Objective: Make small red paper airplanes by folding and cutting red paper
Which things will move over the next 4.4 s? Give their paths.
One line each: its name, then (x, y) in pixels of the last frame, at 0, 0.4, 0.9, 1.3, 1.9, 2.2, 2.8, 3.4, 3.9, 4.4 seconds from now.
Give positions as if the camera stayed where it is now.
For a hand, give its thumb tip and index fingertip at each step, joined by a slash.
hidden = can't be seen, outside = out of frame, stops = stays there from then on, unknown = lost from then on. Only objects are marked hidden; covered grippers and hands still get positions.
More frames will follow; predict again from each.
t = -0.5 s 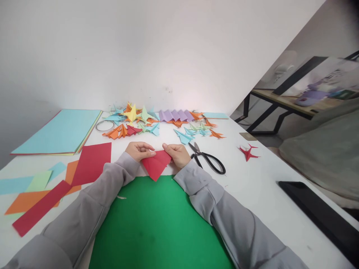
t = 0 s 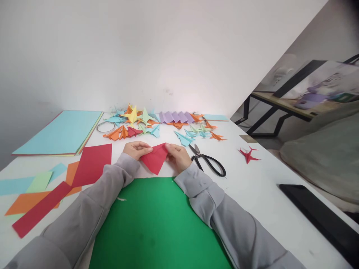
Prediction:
folded red paper: (155, 158) (160, 149) (156, 144) (159, 145) stops
left hand: (154, 148)/(149, 147) (155, 151)/(150, 147) (154, 147)/(145, 144) (156, 153)/(151, 147) (161, 154)/(155, 152) (163, 154)/(156, 149) (164, 154)/(157, 153) (162, 153)/(157, 154) (163, 156)/(158, 154) (161, 154)/(158, 155)
right hand: (166, 143)/(165, 153) (172, 140)/(167, 143) (156, 158)/(152, 152) (155, 159)/(153, 155) (159, 150)/(160, 151) (159, 151)/(162, 149) stops

